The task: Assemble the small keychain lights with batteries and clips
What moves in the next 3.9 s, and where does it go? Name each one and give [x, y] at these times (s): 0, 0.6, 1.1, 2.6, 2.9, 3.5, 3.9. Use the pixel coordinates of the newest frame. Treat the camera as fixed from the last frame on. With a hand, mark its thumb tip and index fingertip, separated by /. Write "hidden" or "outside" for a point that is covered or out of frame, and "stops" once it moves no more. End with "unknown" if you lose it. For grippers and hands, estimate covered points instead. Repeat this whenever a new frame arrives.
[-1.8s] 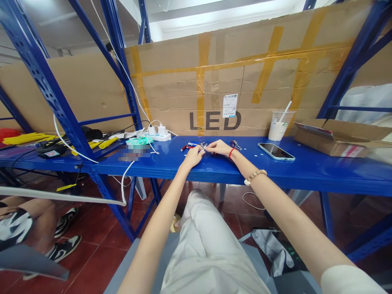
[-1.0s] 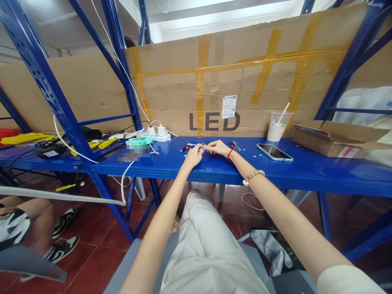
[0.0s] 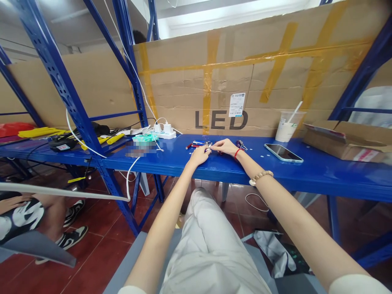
left hand: [210, 150]/[211, 151] [210, 151]/[210, 150] [211, 150]/[212, 148] [214, 148]/[211, 144] [208, 143]/[210, 148] stops

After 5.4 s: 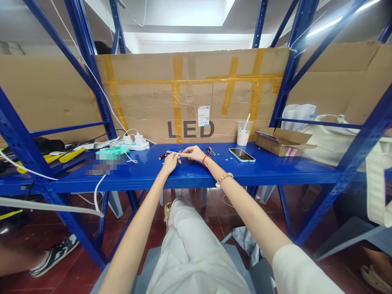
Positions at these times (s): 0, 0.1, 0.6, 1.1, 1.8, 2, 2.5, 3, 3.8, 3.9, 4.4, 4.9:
left hand: [178, 153]/[181, 157] [176, 152]/[180, 157] [177, 154]/[181, 154] [178, 154]/[180, 154] [177, 153]/[181, 155] [175, 152]/[179, 155] [162, 151]/[166, 150] [167, 152]/[169, 148] [178, 152]/[176, 151] [178, 152]/[177, 151] [179, 152]/[179, 152] [181, 155]/[183, 155]

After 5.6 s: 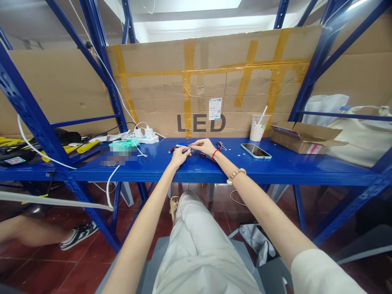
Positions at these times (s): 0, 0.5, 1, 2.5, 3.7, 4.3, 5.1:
purple keychain light body: [188, 152] [187, 151] [188, 147] [208, 143] [206, 149] [206, 150] [204, 148]
left hand: [191, 150]/[193, 149] [190, 149]/[192, 149] [195, 146]/[193, 148] [212, 142]/[213, 146] [209, 148]/[210, 153] [209, 149]/[210, 152] [210, 146]/[210, 149]
right hand: [190, 148]/[190, 145] [190, 148]/[189, 146] [192, 146]/[190, 145] [212, 140]/[213, 144] [209, 147]/[211, 148] [209, 148]/[210, 150] [209, 145]/[211, 149]

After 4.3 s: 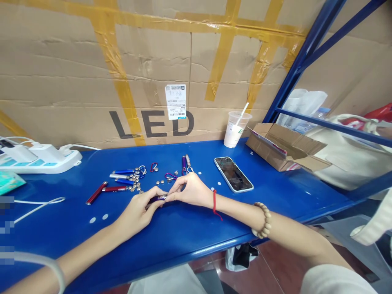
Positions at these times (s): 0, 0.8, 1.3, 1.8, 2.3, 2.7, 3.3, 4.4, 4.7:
purple keychain light body: [159, 198] [154, 195] [152, 190] [152, 190] [154, 192] [156, 194] [156, 194] [143, 179] [138, 178]
left hand: [163, 197]/[167, 198] [164, 193]/[166, 192] [161, 185]/[162, 184] [162, 187]/[163, 184] [165, 190]/[165, 187] [164, 194]/[161, 198] [166, 192]/[166, 192] [151, 175]/[151, 173] [141, 168]/[142, 167]
right hand: [162, 199]/[166, 196] [162, 193]/[167, 191] [191, 169]/[205, 153] [171, 177]/[177, 157] [167, 187]/[168, 185] [164, 191]/[170, 190] [166, 189]/[168, 189] [176, 179]/[175, 179] [178, 175]/[179, 176]

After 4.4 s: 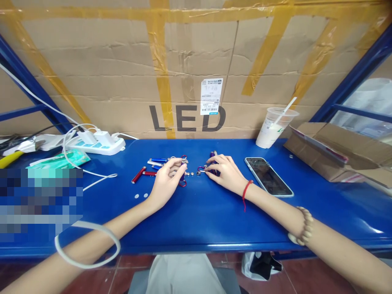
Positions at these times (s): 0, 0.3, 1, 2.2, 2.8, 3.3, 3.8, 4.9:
purple keychain light body: [179, 167] [176, 166] [183, 172] [172, 171] [174, 168] [181, 173] [180, 176] [183, 177]
purple carabiner clip with end cap: [202, 170] [205, 166] [200, 168] [191, 180] [196, 183] [198, 176] [195, 174] [202, 181]
left hand: [187, 165]/[185, 163] [180, 157]/[179, 156] [195, 168]/[192, 180] [184, 163]/[178, 168] [188, 166]/[180, 169] [195, 172]/[189, 173] [194, 175]/[185, 177] [195, 175]/[188, 178]
right hand: [206, 172]/[204, 172] [208, 168]/[208, 170] [202, 171]/[195, 163] [198, 182]/[194, 171] [197, 188]/[197, 186] [199, 170]/[198, 174] [198, 180]/[194, 166] [197, 187]/[198, 180]

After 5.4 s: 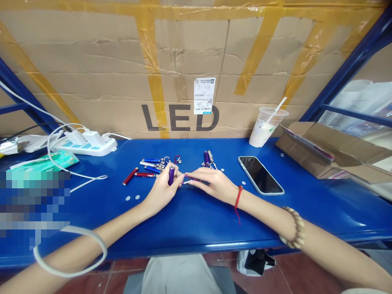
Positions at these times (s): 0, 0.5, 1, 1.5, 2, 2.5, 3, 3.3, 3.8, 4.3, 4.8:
purple keychain light body: [171, 176] [175, 180] [177, 181] [180, 177] [186, 179] [187, 180] [186, 180] [186, 182] [185, 183] stops
purple carabiner clip with end cap: [189, 179] [189, 186] [189, 185] [190, 173] stops
left hand: [185, 173]/[176, 176] [188, 179]/[180, 182] [188, 179]/[180, 184] [183, 174]/[180, 184] [191, 181]/[186, 188] [189, 181]/[190, 188] [188, 179]/[188, 190] [189, 178]/[189, 190] [187, 174]/[188, 186] [187, 173]/[187, 186] [186, 170]/[186, 186]
right hand: [192, 184]/[184, 176] [189, 191]/[188, 187] [190, 188]/[189, 189] [194, 176]/[192, 178] [196, 177]/[192, 176] [199, 174]/[194, 171] [196, 177]/[192, 174] stops

